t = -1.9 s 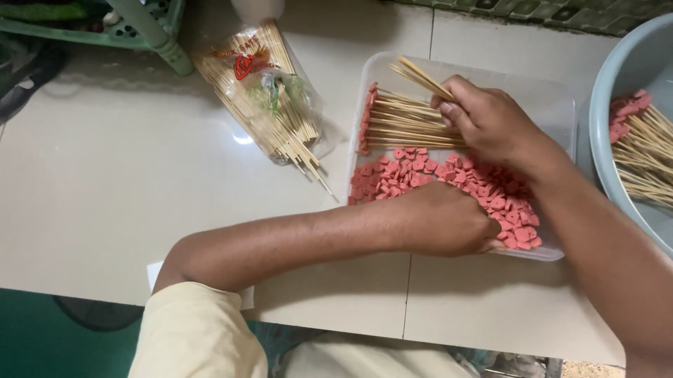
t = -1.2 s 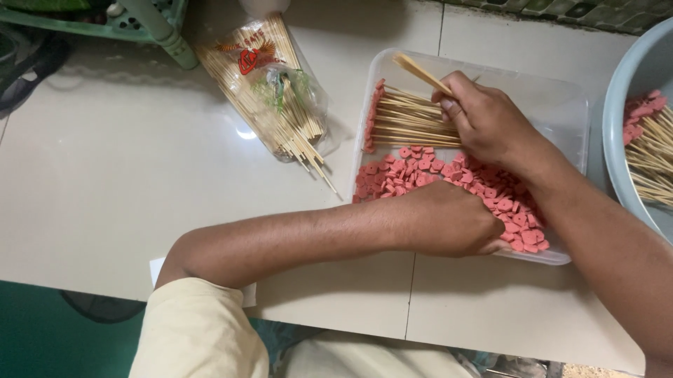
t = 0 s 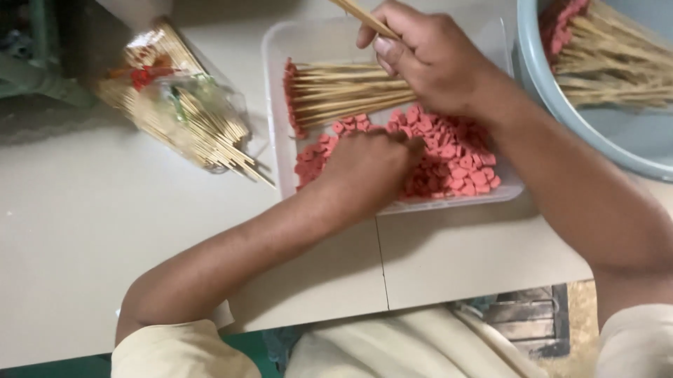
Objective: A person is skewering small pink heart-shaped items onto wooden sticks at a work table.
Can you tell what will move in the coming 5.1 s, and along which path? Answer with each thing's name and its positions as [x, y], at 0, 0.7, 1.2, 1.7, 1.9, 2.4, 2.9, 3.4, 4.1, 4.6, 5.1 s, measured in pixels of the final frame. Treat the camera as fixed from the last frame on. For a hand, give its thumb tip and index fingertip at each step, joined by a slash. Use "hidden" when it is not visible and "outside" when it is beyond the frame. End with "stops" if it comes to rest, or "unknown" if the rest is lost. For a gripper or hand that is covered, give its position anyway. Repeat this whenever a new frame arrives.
bunch of wooden skewers: [373, 22] [384, 83] [388, 80] [397, 80] [405, 76] [409, 78] [448, 46] [451, 39] [437, 45] [436, 42] [440, 38]
pink heart-shaped piece: hidden hidden hidden hidden hidden hidden hidden [382, 22] outside [366, 3] [373, 3]
wooden skewer: hidden hidden hidden hidden hidden hidden [425, 43] [428, 43] [411, 48] stops
left hand: [400, 160]/[400, 160] [393, 171]/[412, 168] [398, 171]/[403, 180] [397, 175]/[403, 180] [401, 174]/[404, 182] [406, 175]/[414, 169] [426, 117]/[429, 123] [378, 34]/[386, 15] [356, 6]/outside [361, 7]/outside [367, 16]/outside
right hand: [380, 43]/[365, 48] [410, 107]/[396, 99] [409, 103]/[396, 97] [410, 104]/[396, 90] [412, 100]/[400, 85] [412, 106]/[410, 86] [437, 69]/[439, 63] [442, 69]/[449, 54] [434, 78]/[436, 64] stops

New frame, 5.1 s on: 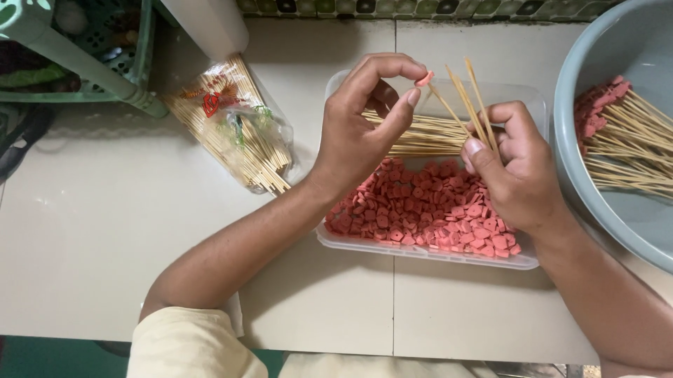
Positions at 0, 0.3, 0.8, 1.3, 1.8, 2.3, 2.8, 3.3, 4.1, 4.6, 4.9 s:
bunch of wooden skewers: [478, 113] [479, 113] [474, 116] [474, 116] [472, 116] [473, 112] [426, 96] [383, 83] [373, 96] stops
pink heart-shaped piece: [424, 79] [424, 78] [421, 86] [420, 89] [421, 91] [413, 95] [369, 101] [340, 96] hidden hidden hidden
wooden skewer: [455, 116] [455, 116] [452, 120] [453, 122] [452, 124] [445, 124] [414, 115] [392, 102] hidden hidden hidden
left hand: [418, 92]/[420, 76] [399, 83]/[416, 65] [411, 85]/[422, 76] [407, 84]/[418, 80] [414, 86]/[420, 92] [475, 226]/[468, 237] [478, 260]/[450, 246] stops
right hand: [469, 143]/[474, 133] [470, 142]/[473, 131] [466, 146]/[469, 132] [466, 146]/[468, 133] [468, 142]/[467, 135] [468, 139]/[465, 136] [439, 120]/[436, 118] [406, 102]/[402, 98] [409, 111]/[397, 103] [416, 114]/[397, 99] [418, 114]/[399, 98]

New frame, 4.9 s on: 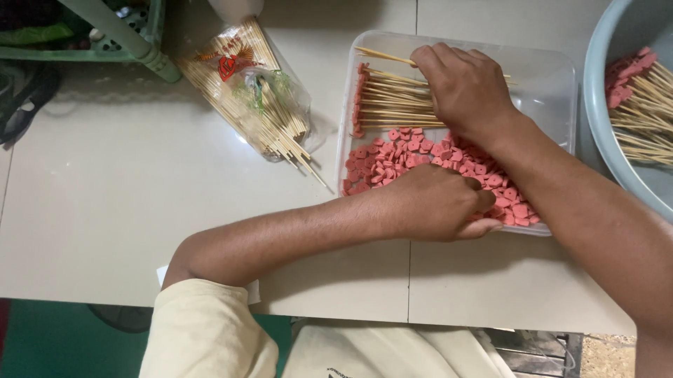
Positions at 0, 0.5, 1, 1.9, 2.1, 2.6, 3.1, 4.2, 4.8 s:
bunch of wooden skewers: [397, 59] [442, 53] [441, 114] [434, 130] stops
left hand: [500, 226]/[471, 212] [497, 227]/[474, 206] [462, 192]/[452, 187] [432, 182]/[443, 183] [429, 181]/[442, 183] [431, 191]/[438, 201] [429, 193]/[462, 196] [428, 190]/[478, 205] [449, 203]/[471, 208]
right hand: [441, 81]/[423, 63] [466, 83]/[455, 76] [467, 140]/[458, 136] [467, 150]/[472, 152] [467, 151]/[475, 154] [466, 152]/[472, 155] stops

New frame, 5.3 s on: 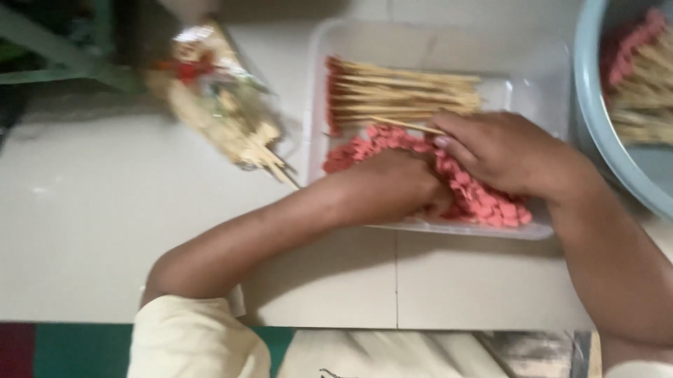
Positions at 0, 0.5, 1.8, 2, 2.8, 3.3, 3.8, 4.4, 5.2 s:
bunch of wooden skewers: [413, 126] [422, 109] [486, 52] [485, 52] [484, 53] [483, 53] [484, 53] [488, 45] [419, 57]
pink heart-shaped piece: hidden hidden [409, 10] [412, 12] [420, 23] [420, 28] [421, 26] [417, 21] [358, 68]
wooden skewer: hidden hidden [460, 56] [460, 57] [461, 60] [461, 62] [462, 62] [460, 59] [418, 80]
left hand: [416, 207]/[419, 214] [434, 204]/[440, 213] [403, 22]/outside [404, 27]/outside [416, 37]/outside [415, 38]/[430, 11] [416, 40]/[430, 16] [481, 190]/[488, 185] [468, 236]/[478, 217]
right hand: [441, 146]/[446, 144] [447, 131]/[432, 117] [485, 82]/[493, 71] [486, 83]/[492, 72] [483, 84]/[491, 74] [482, 85]/[489, 74] [482, 85]/[490, 75] [488, 79]/[487, 71] [446, 84]/[438, 80]

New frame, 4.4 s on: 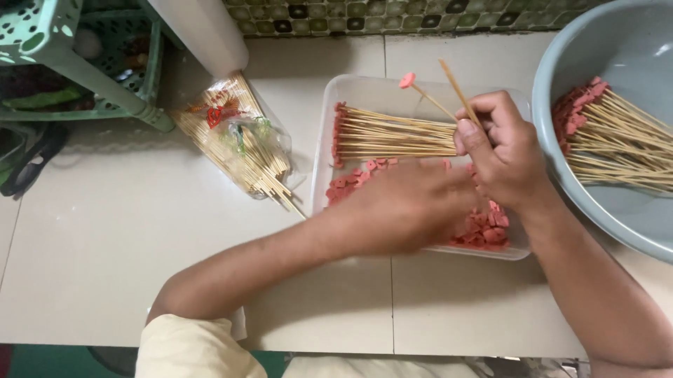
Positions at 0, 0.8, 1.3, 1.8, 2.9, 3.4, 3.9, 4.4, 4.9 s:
bunch of wooden skewers: [463, 99] [410, 107] [385, 88] [374, 101] [377, 83] [424, 84] [432, 127] [426, 131] [421, 138]
pink heart-shaped piece: [407, 80] [361, 113] [341, 102] hidden hidden hidden hidden hidden hidden
wooden skewer: [442, 108] [410, 124] [388, 106] hidden hidden hidden hidden hidden hidden
left hand: [462, 211]/[467, 206] [456, 256]/[465, 240] [459, 261]/[467, 244] [461, 260]/[463, 243] [462, 262]/[463, 240] [463, 263]/[462, 240] [442, 225]/[451, 218] [402, 203]/[426, 201] [404, 214]/[427, 218]
right hand: [464, 124]/[464, 118] [432, 127]/[426, 124] [409, 105]/[405, 108] [407, 116]/[394, 108] [408, 98]/[399, 95] [438, 108]/[427, 104] [445, 149]/[434, 143] [445, 151]/[433, 141] [441, 156]/[432, 145]

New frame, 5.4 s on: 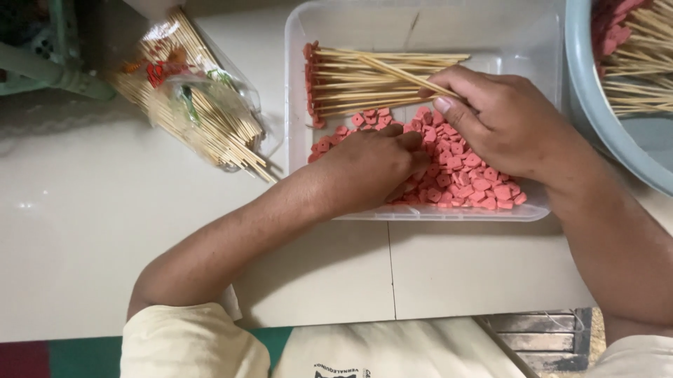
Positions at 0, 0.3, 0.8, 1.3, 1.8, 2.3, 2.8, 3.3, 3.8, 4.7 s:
bunch of wooden skewers: [415, 80] [420, 73] [469, 22] [464, 50] [464, 46] [465, 42] [466, 41] [466, 42] [477, 34] [485, 16]
pink heart-shaped piece: hidden hidden [412, 30] [387, 8] [395, 8] [391, 2] [390, 2] [397, 6] outside outside
left hand: [414, 180]/[411, 173] [420, 175]/[420, 170] [393, 37]/[407, 29] [373, 11]/[379, 3] [381, 16]/[386, 3] [381, 16]/[384, 1] [386, 18]/[385, 4] [389, 28]/[387, 7] [400, 41]/outside [435, 147]/[451, 147]
right hand: [443, 104]/[431, 86] [443, 99]/[428, 86] [483, 64]/[461, 50] [472, 80]/[484, 64] [471, 76]/[479, 68] [471, 74]/[481, 67] [473, 74]/[481, 66] [474, 74]/[481, 67] [480, 69]/[489, 61] [488, 59]/[485, 51]

